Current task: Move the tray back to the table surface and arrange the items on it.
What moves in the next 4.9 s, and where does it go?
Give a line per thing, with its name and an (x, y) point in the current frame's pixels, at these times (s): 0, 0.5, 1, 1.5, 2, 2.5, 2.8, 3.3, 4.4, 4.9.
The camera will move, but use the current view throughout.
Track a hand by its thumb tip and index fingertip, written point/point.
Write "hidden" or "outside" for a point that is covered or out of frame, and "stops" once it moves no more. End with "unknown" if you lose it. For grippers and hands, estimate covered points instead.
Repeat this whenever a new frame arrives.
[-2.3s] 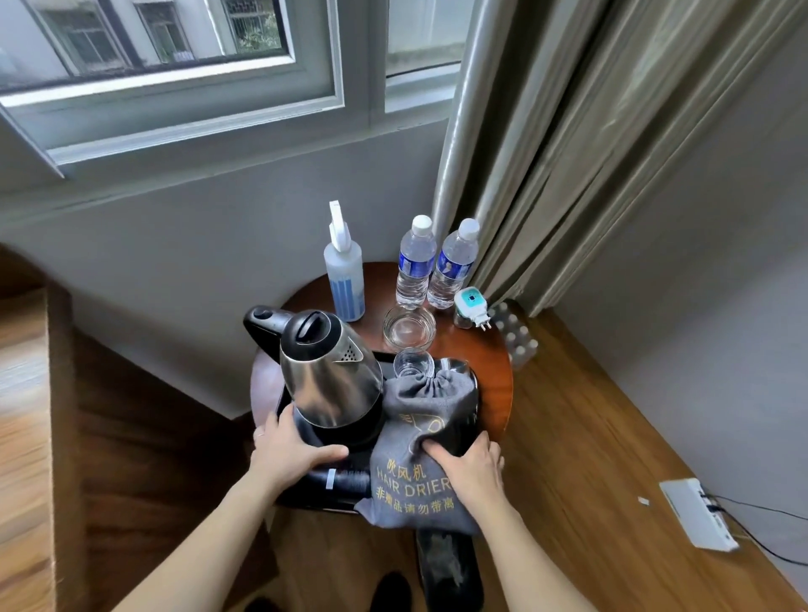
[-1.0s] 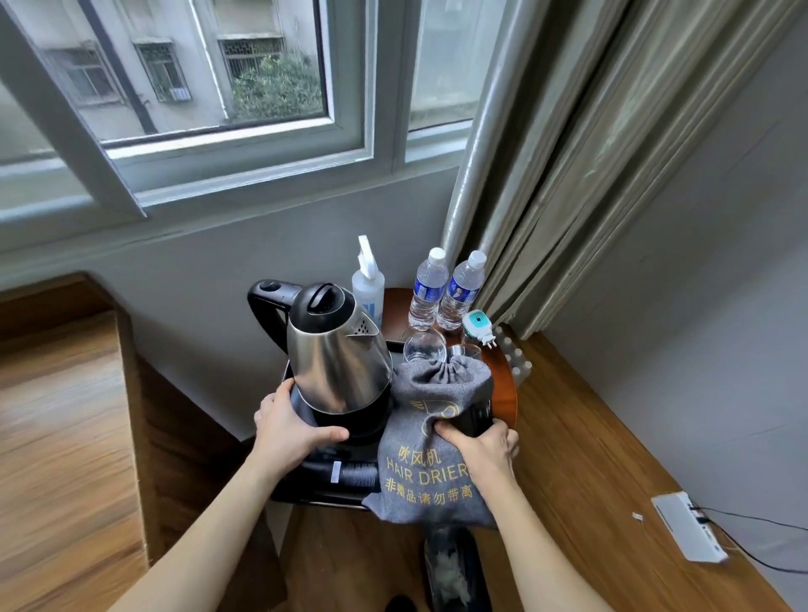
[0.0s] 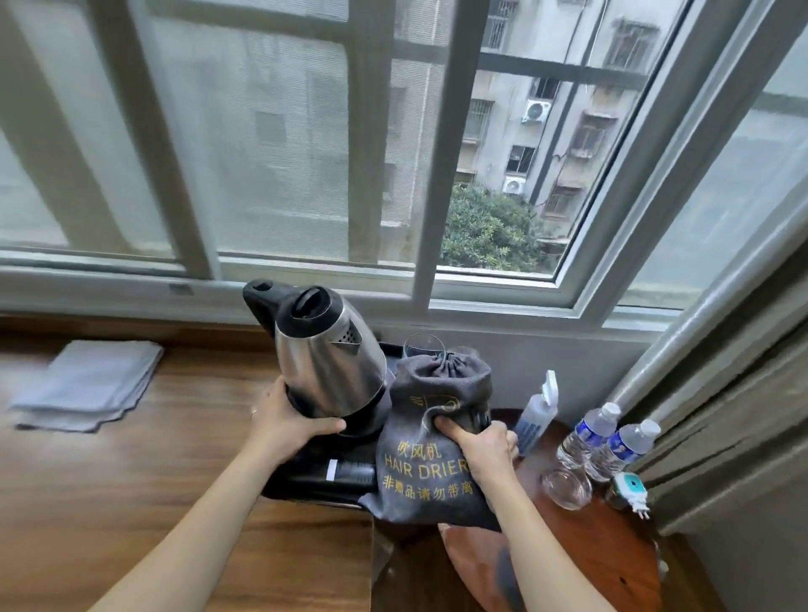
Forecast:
black tray: (372, 439) (218, 441) outside outside outside outside outside outside outside outside
steel electric kettle: (328, 356) (166, 359) outside outside outside outside outside outside outside outside
gray hair dryer bag: (432, 439) (273, 424) outside outside outside outside outside outside outside outside
black remote control: (332, 471) (175, 485) outside outside outside outside outside outside outside outside
clear drinking glass: (424, 348) (263, 332) (9, 338) outside outside outside outside outside outside outside
clear drinking glass: (463, 353) (311, 331) (95, 335) outside outside outside outside outside outside outside
left hand: (348, 429)/(305, 389) (189, 423)/(137, 398) outside outside outside outside outside outside outside outside
right hand: (436, 416)/(483, 427) (289, 399)/(348, 398) (43, 411)/(153, 411) outside/(4, 400) outside outside outside outside outside outside

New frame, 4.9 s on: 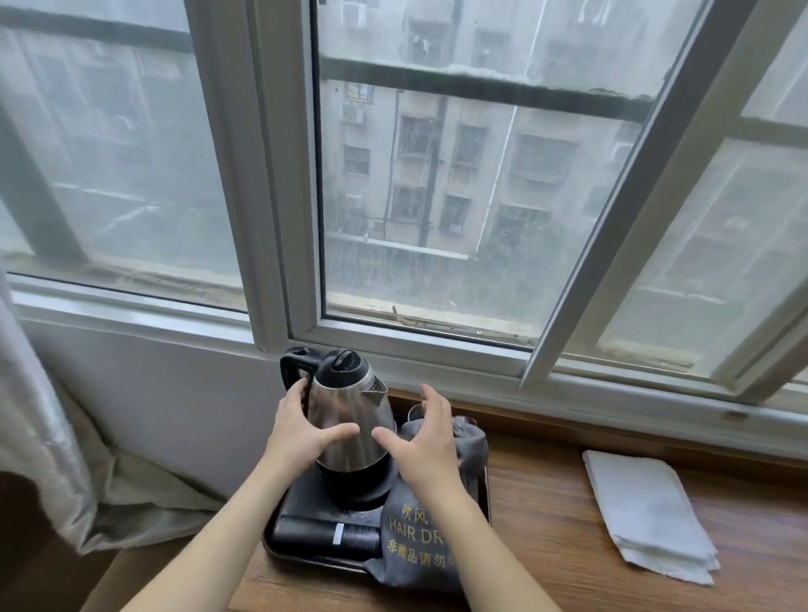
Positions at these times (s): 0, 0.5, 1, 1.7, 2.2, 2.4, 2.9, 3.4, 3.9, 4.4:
steel electric kettle: (348, 416) (351, 410) (369, 425) (372, 427) (361, 424) (363, 424) (368, 431) (362, 433) (354, 430) (353, 431)
left hand: (360, 431)/(307, 380) (362, 433)/(313, 371) (377, 455)/(333, 382) (377, 457)/(333, 383) (369, 455)/(322, 390) (372, 455)/(323, 393) (378, 465)/(329, 406) (363, 486)/(322, 409) (349, 482)/(316, 408) (347, 482)/(313, 407)
right hand: (375, 431)/(419, 385) (341, 442)/(391, 392) (361, 459)/(409, 417) (361, 464)/(405, 420) (354, 460)/(394, 410) (364, 466)/(395, 411) (359, 470)/(396, 424) (360, 485)/(392, 433) (343, 481)/(384, 429) (348, 481)/(384, 426)

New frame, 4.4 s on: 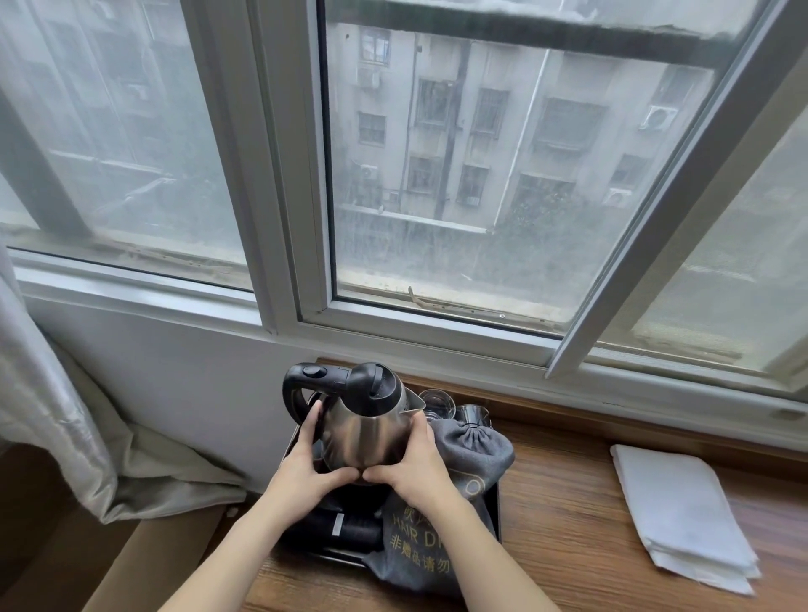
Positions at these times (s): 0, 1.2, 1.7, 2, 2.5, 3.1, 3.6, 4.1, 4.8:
gray hair dryer bag: (439, 505) (465, 511) (461, 523) (458, 526) (450, 518) stops
clear drinking glass: (473, 415) (473, 415) (473, 415) (480, 428) (482, 426) (478, 420) (495, 421) (483, 421) (481, 423)
left hand: (358, 477)/(323, 396) (496, 432)/(488, 393) (491, 451)/(473, 439) (485, 452)/(463, 471) (473, 448)/(463, 409) (461, 444)/(459, 390) (476, 436)/(480, 386) (479, 435)/(473, 396) (442, 415)/(448, 378)
right hand: (359, 477)/(398, 417) (501, 430)/(500, 418) (496, 424)/(492, 430) (476, 438)/(496, 430) (467, 443)/(489, 427) (472, 436)/(494, 426) (485, 441)/(493, 395) (475, 444)/(480, 390) (470, 443)/(483, 387)

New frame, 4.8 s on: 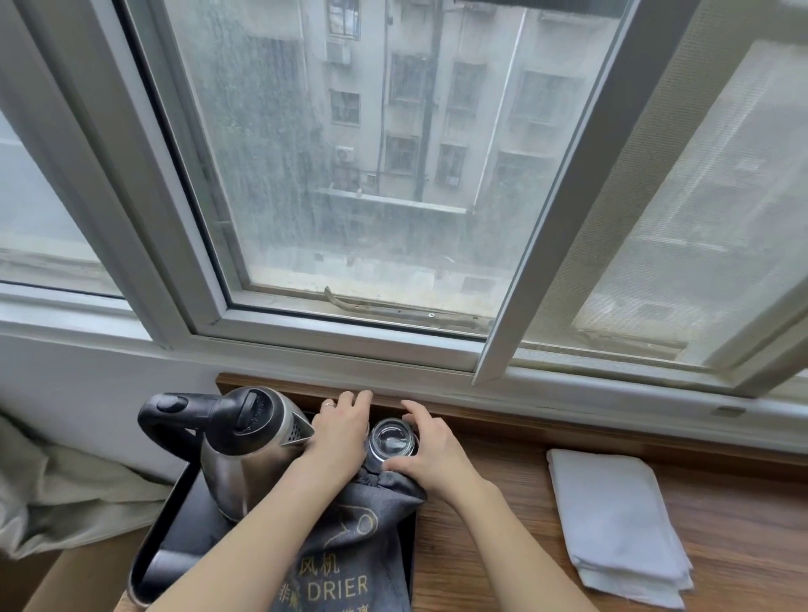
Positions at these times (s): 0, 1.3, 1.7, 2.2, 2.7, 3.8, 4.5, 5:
gray hair dryer bag: (351, 555) (351, 555) (351, 555) (351, 555) (347, 551) (357, 558) (349, 545) (354, 526)
clear drinking glass: hidden (377, 397) (376, 399) (354, 409) (348, 428) (333, 437) stops
left hand: (357, 433)/(366, 389) (376, 413)/(352, 371) (377, 432)/(351, 384) (363, 472)/(331, 400) (354, 515)/(339, 442) (323, 523)/(324, 480) (346, 437)/(359, 431) (339, 406)/(355, 395)
right hand: (381, 466)/(402, 398) (376, 429)/(391, 382) (373, 417)/(379, 375) (352, 436)/(347, 389) (348, 455)/(342, 408) (393, 489)/(412, 475) (409, 438)/(404, 446) (405, 409)/(406, 423)

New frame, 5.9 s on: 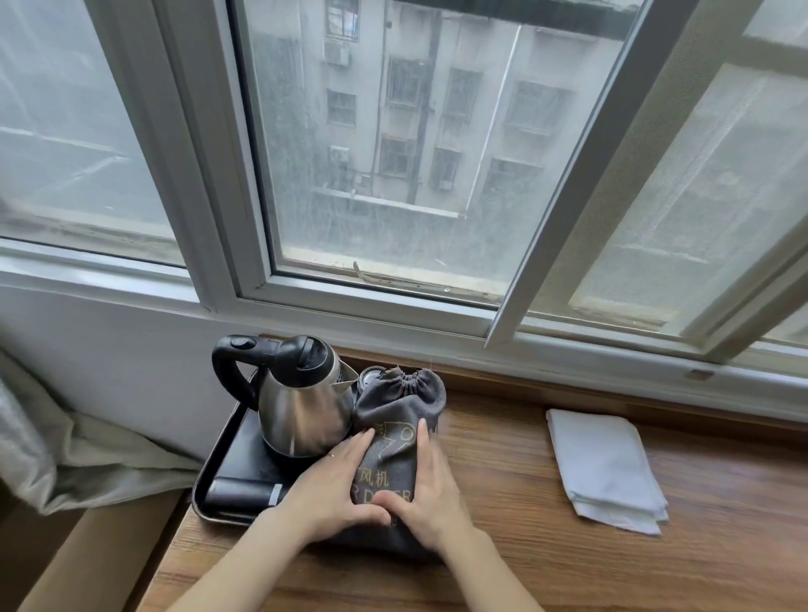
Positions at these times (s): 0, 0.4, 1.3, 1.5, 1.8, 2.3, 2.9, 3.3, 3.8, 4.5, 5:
black remote control: (263, 495) (263, 495) (263, 495) (263, 495) (263, 495) (270, 495) (262, 494) (263, 496) (265, 494) (259, 497) (260, 517)
left hand: (392, 521)/(372, 422) (391, 533)/(364, 426) (359, 540)/(345, 434) (337, 525)/(328, 435) (292, 516)/(288, 445) (236, 505)/(256, 464) (232, 481)/(255, 456) (238, 476)/(251, 468) (235, 504)/(255, 466) (241, 501)/(257, 462) (317, 489)/(330, 437)
right hand: (374, 495)/(425, 418) (363, 504)/(418, 426) (370, 493)/(419, 422) (340, 496)/(375, 431) (312, 512)/(322, 464) (311, 505)/(302, 481) (303, 482)/(303, 468) (305, 485)/(305, 479) (298, 504)/(304, 471) (291, 500)/(306, 467) (321, 461)/(349, 430)

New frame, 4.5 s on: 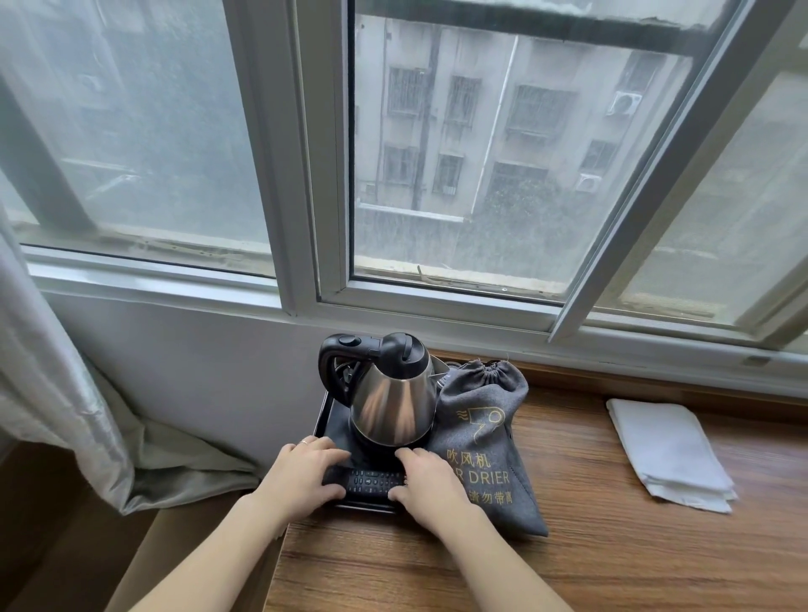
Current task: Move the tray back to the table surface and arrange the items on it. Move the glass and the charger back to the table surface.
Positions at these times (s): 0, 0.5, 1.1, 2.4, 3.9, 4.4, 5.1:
black remote control: (366, 482) (384, 496) (384, 496) hidden hidden hidden hidden
left hand: (347, 487)/(354, 452) (432, 469)/(433, 424) (618, 537)/(611, 466) outside outside outside outside
right hand: (392, 485)/(399, 455) (427, 446)/(444, 418) (604, 504)/(628, 472) outside outside outside outside

